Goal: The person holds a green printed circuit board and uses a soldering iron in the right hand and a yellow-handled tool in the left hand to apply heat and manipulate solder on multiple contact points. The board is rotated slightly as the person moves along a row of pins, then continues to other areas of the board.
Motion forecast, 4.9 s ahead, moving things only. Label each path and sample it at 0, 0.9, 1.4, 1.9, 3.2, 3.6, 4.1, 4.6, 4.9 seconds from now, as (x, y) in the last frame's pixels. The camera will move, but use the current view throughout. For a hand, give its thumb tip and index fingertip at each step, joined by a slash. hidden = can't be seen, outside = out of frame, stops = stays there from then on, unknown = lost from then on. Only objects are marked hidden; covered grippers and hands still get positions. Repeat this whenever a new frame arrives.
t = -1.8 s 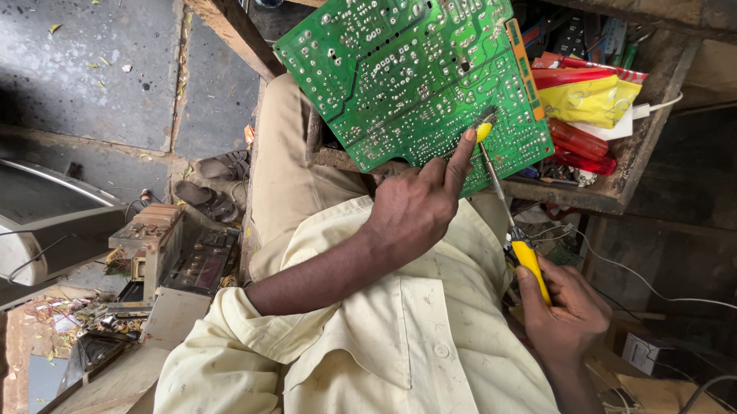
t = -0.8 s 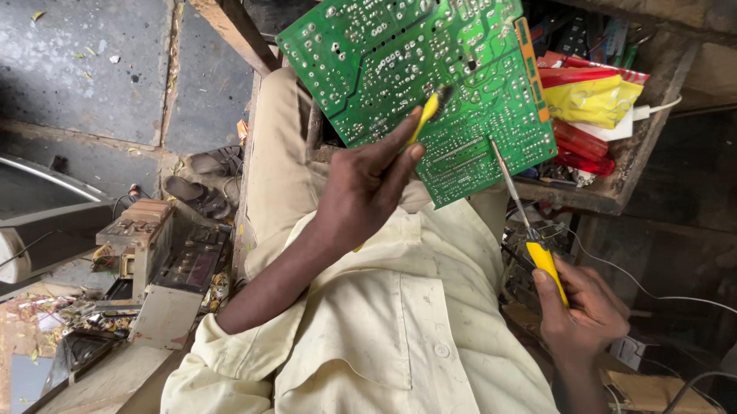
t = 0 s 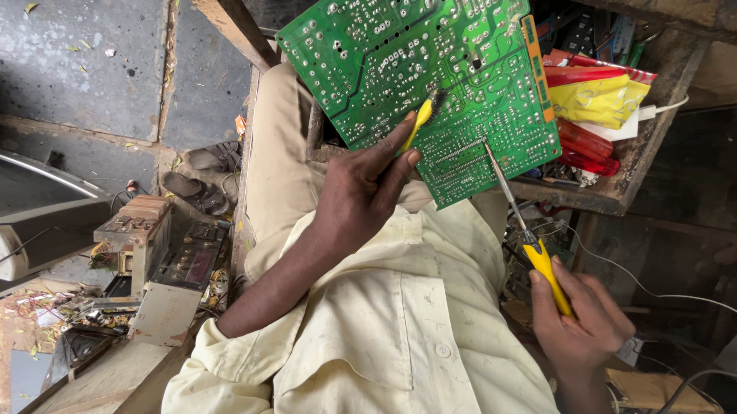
yellow-handled soldering iron: (534, 250) (529, 252) (619, 257) (617, 255) (613, 231) (607, 229) (591, 222) (577, 227) (574, 231)
yellow toothbrush: (423, 114) (484, 132) (497, 216) (431, 117) (401, 125) (415, 130) (437, 139) (481, 135) (487, 133)
left hand: (415, 160)/(410, 112) (460, 182)/(469, 129) (460, 190)/(484, 171) (413, 168)/(414, 124) (393, 167)/(392, 122) (406, 174)/(404, 128) (426, 184)/(425, 135) (462, 184)/(467, 131) (446, 188)/(470, 131)
right hand: (538, 271)/(558, 256) (534, 276)/(552, 258) (616, 286)/(624, 275) (630, 290)/(650, 276) (643, 275)/(652, 255) (647, 297)/(638, 248) (644, 301)/(623, 254) (623, 301)/(601, 257) (634, 318)/(604, 268)

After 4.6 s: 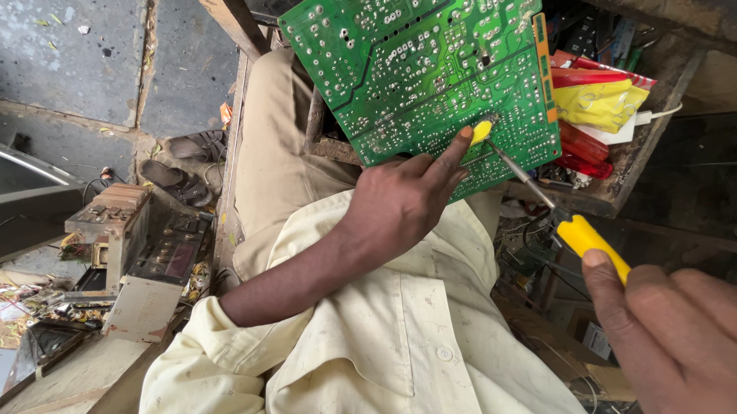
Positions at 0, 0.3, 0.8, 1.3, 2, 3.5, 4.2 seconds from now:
yellow-handled soldering iron: (570, 228) (566, 231) (728, 222) (594, 235) (586, 232) (686, 220) (579, 235)
yellow toothbrush: (479, 133) (484, 131) (505, 174) (414, 111) (416, 117) (508, 193) (391, 104)
left hand: (458, 182)/(465, 129) (441, 186)/(467, 129) (476, 204)/(486, 177) (403, 158)/(404, 112) (402, 160)/(404, 115) (472, 208)/(477, 183) (382, 150)/(382, 108)
right hand: (612, 301)/(593, 258) (620, 317)/(594, 268) (684, 297)/(702, 277) (621, 268)/(634, 253) (608, 256)/(622, 248) (693, 270)/(700, 263) (599, 255)/(612, 247)

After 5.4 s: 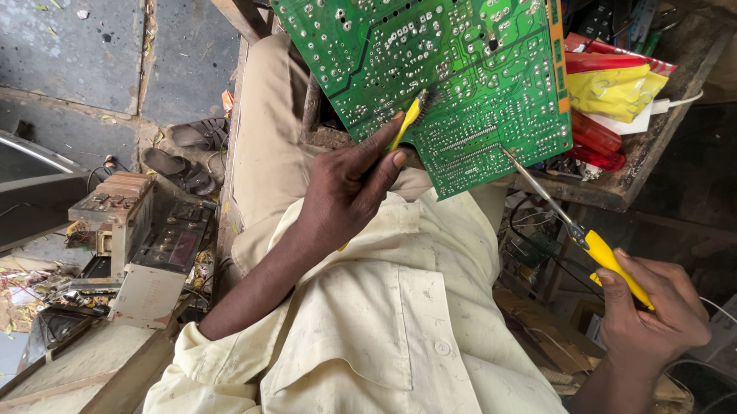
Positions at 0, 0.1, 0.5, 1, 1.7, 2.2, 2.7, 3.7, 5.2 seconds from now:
yellow toothbrush: (411, 114) (412, 113) (418, 117) (418, 117) (419, 119) (420, 122) (433, 129) (490, 148) (450, 127)
left hand: (401, 160)/(398, 112) (402, 160)/(399, 112) (407, 163)/(404, 113) (407, 164)/(405, 113) (405, 164)/(406, 114) (406, 166)/(408, 116) (418, 175)/(417, 122) (447, 196)/(472, 155) (430, 167)/(441, 120)
right hand: (604, 265)/(619, 256) (603, 264)/(620, 256) (609, 267)/(624, 257) (608, 263)/(625, 255) (607, 265)/(622, 255) (617, 271)/(631, 258) (611, 265)/(628, 252) (630, 279)/(641, 269) (587, 268)/(605, 259)

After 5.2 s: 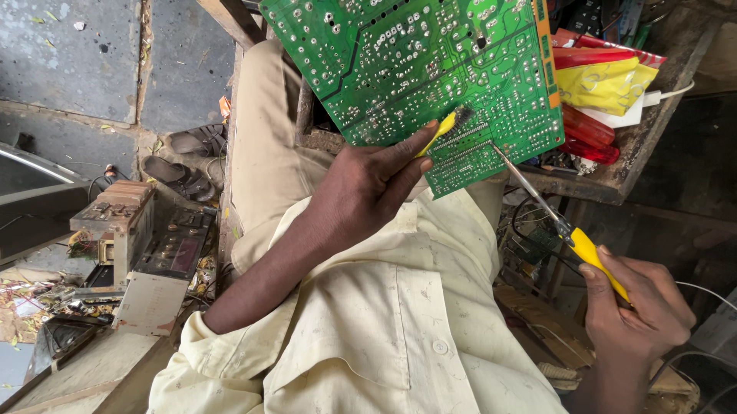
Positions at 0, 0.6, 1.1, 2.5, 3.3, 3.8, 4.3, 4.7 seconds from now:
yellow-handled soldering iron: (578, 238) (581, 232) (663, 247) (574, 239) (574, 236) (566, 233) (695, 252) (589, 240)
yellow toothbrush: (444, 125) (489, 133) (508, 194) (438, 127) (463, 134) (484, 136) (486, 148) (478, 176)
left hand: (425, 166)/(435, 118) (456, 181)/(473, 131) (454, 193)/(471, 176) (416, 167)/(427, 122) (441, 178)/(450, 129) (435, 187)/(468, 134) (462, 189)/(483, 146) (458, 205)/(467, 189)
right hand: (587, 262)/(604, 253) (597, 257)/(611, 242) (667, 286)/(686, 272) (582, 264)/(599, 255) (590, 257)/(603, 247) (577, 256)/(595, 244) (686, 294)/(698, 280) (598, 263)/(613, 257)

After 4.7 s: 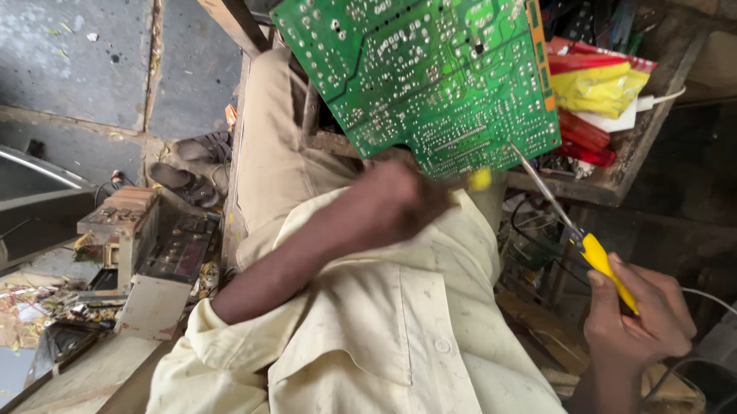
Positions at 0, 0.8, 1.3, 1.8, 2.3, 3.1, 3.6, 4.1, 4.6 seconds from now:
yellow-handled soldering iron: (588, 244) (571, 244) (573, 242) (569, 237) (664, 261) (570, 243) stops
yellow toothbrush: (478, 179) (432, 128) (437, 128) (485, 138) (482, 189) (435, 115) (437, 123) stops
left hand: (459, 207)/(468, 192) (413, 165)/(422, 123) (422, 170)/(428, 123) (454, 186)/(471, 135) (447, 198)/(478, 155) (418, 156)/(423, 113) (421, 163)/(425, 119) stops
right hand: (598, 267)/(613, 260) (579, 264)/(599, 258) (585, 266)/(601, 257) (577, 258)/(597, 247) (659, 281)/(675, 268) (579, 267)/(596, 258) stops

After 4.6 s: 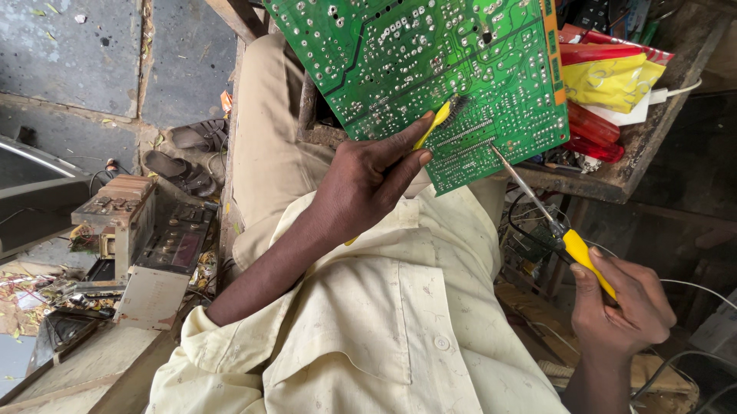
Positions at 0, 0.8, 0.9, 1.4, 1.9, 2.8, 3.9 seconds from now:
yellow-handled soldering iron: (571, 238) (566, 237) (567, 236) (555, 232) (653, 251) (567, 241) (560, 245)
yellow toothbrush: (441, 115) (453, 125) (467, 131) (490, 134) (491, 195) (443, 116) (445, 117)
left hand: (424, 156)/(429, 110) (436, 170)/(440, 120) (446, 177)/(452, 126) (443, 185)/(474, 132) (458, 187)/(491, 146) (428, 158)/(432, 111) (430, 159)/(435, 113)
right hand: (578, 260)/(597, 254) (573, 255)/(592, 244) (575, 256)/(593, 246) (561, 252)/(576, 245) (650, 283)/(670, 274) (574, 263)/(595, 256) (571, 271)/(588, 258)

